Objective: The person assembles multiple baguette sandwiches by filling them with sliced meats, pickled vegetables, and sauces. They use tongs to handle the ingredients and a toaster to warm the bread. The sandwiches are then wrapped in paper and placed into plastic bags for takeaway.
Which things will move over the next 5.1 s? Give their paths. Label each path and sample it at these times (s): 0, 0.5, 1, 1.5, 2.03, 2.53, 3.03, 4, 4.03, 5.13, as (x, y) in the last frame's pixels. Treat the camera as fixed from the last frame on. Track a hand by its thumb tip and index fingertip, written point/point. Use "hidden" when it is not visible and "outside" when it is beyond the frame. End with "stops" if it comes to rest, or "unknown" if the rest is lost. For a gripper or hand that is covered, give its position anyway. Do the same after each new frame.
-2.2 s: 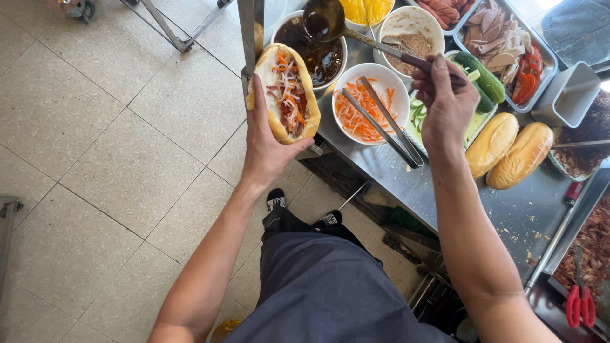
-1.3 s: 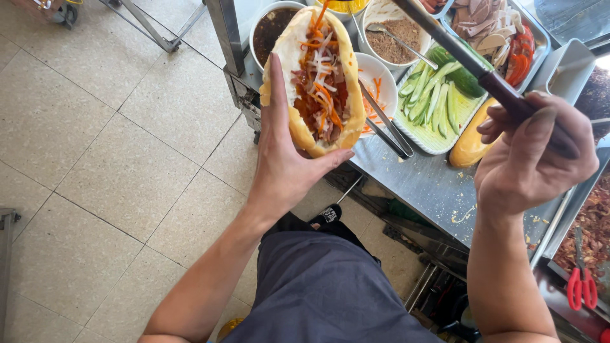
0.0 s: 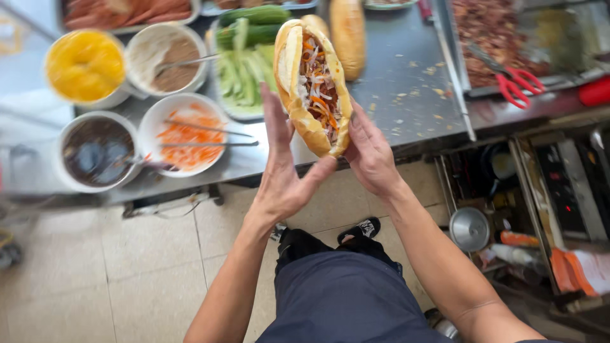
filled baguette sandwich: (313, 88) outside outside outside outside hidden hidden hidden hidden hidden
left hand: (337, 161)/(270, 94) outside outside outside outside outside outside unknown
right hand: (353, 118)/(337, 93) outside outside outside outside outside/(604, 187) outside/(601, 145) (336, 30)/(323, 32) (331, 27)/(317, 29) (341, 52)/outside

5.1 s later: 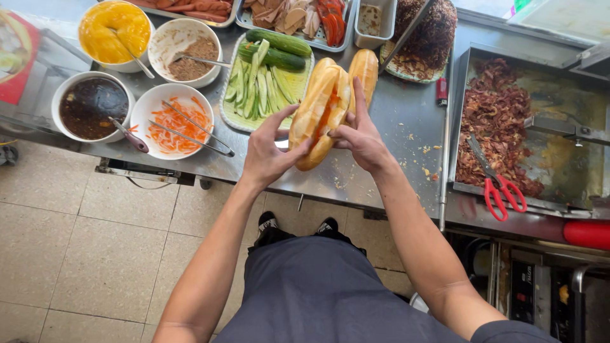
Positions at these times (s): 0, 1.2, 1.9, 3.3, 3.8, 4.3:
filled baguette sandwich: (319, 112) (109, 105) (173, 100) (189, 95) (326, 100) (496, 152)
metal tongs: (193, 129) (164, 133) (241, 117) (257, 108) (420, 142) (591, 168)
left hand: (308, 141)/(295, 106) (145, 146)/(100, 107) (205, 140)/(151, 94) (220, 135)/(168, 87) (329, 151)/(312, 90) (481, 195)/(485, 136)
right hand: (334, 132)/(357, 78) (194, 141)/(203, 124) (275, 126)/(281, 117) (295, 125)/(303, 118) (421, 179)/(439, 167) (556, 182)/(580, 173)

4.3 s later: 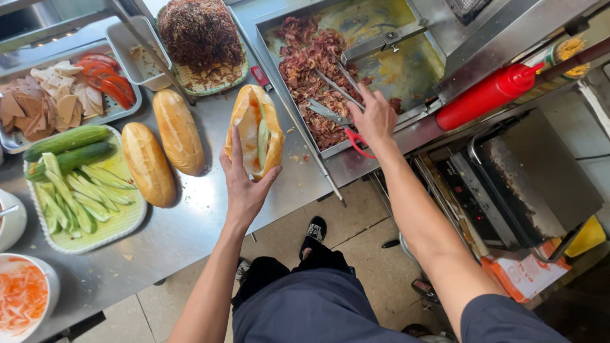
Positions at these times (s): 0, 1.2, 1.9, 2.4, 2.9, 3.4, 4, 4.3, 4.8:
filled baguette sandwich: (255, 131) (266, 109) (264, 93) (259, 107) (277, 95) (275, 101) (298, 101) (315, 100) (245, 121)
metal tongs: (345, 86) (330, 100) (321, 116) (331, 102) (308, 126) (341, 124) (370, 102) (359, 99) (326, 111)
left hand: (278, 171)/(230, 127) (289, 144)/(249, 100) (292, 130)/(241, 87) (281, 142)/(240, 100) (305, 137)/(251, 95) (303, 138)/(247, 96) (322, 140)/(273, 99) (339, 141)/(291, 105) (288, 156)/(214, 134)
right hand: (349, 105)/(359, 85) (339, 118)/(346, 103) (333, 145)/(345, 120) (339, 119)/(347, 106) (323, 152)/(334, 129) (350, 149)/(362, 127) (387, 119)/(389, 105) (372, 123)/(378, 99) (351, 136)/(351, 113)

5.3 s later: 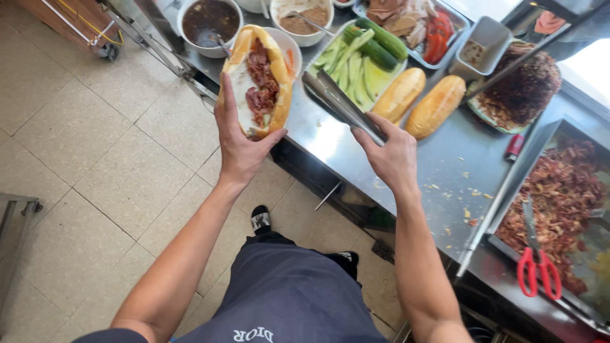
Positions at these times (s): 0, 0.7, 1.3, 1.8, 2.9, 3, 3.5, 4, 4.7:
filled baguette sandwich: (257, 82) (171, 49) (187, 20) (197, 3) (185, 22) (191, 22) (225, 2) outside (170, 32)
metal tongs: (345, 107) (276, 60) (282, 51) (244, 16) (294, 50) (295, 50) (317, 19) (329, 10) (354, 61)
left hand: (287, 132)/(224, 73) (210, 92)/(139, 45) (222, 62)/(159, 11) (237, 54)/outside (226, 67)/(149, 18) (230, 69)/(155, 19) (258, 50)/outside (285, 49)/outside (213, 76)/(131, 31)
right hand: (356, 129)/(371, 110) (270, 70)/(279, 53) (276, 60)/(286, 47) (236, 27)/(245, 5) (294, 55)/(298, 38) (296, 55)/(300, 40) (310, 22)/(320, 7) (328, 28)/(347, 11) (274, 40)/(287, 32)

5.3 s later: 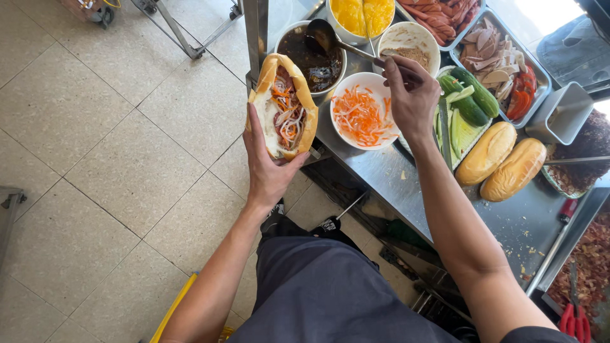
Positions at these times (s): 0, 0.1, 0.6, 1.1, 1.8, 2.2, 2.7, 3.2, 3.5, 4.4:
filled baguette sandwich: (283, 107) (283, 102) (315, 50) (345, 53) (294, 83) (314, 76) (538, 187) outside outside outside
metal ladle with dark handle: (360, 52) (363, 50) (415, 42) (438, 46) (369, 61) (340, 85) (305, 67) stops
left hand: (307, 155)/(249, 105) (307, 152)/(250, 101) (341, 94)/(282, 37) (372, 103)/(306, 28) (315, 138)/(263, 74) (327, 142)/(278, 63) (520, 225)/(513, 156) outside outside outside
right hand: (388, 62)/(390, 56) (399, 59)/(397, 55) (484, 64)/(472, 61) (514, 87)/(505, 78) (398, 98)/(399, 88) (359, 105)/(361, 96) (536, 240)/(543, 212) outside outside outside

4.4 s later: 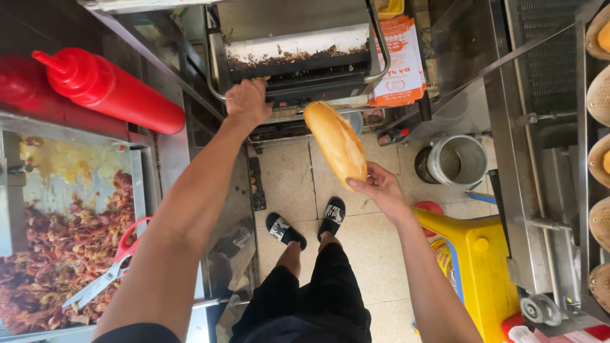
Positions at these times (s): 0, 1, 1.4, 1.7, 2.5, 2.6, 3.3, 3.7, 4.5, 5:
filled baguette sandwich: (336, 145) (318, 38) hidden hidden hidden hidden hidden hidden hidden hidden
metal tongs: outside outside outside outside outside outside outside outside outside (192, 272)
sandwich press lid with black handle: (297, 40) (286, 26) (279, 42) (272, 53) (298, 70) stops
white and orange paper bag: (398, 64) (398, 64) (398, 64) (398, 64) (366, 73) (371, 73) (256, 205) (207, 326) outside (191, 266)
left hand: (271, 107)/(258, 89) (225, 34)/(220, 31) (247, 95)/(241, 90) (284, 106)/(271, 75) (344, 129)/(339, 115) (341, 137)/(337, 131) (214, 336)/(216, 320) outside outside outside
right hand: (349, 182)/(354, 162) (316, 39)/(326, 55) (314, 98)/(314, 108) (362, 95)/(363, 102) (399, 90)/(402, 90) (406, 91)/(410, 84) (231, 331)/(230, 320) outside outside (217, 338)/(212, 332)

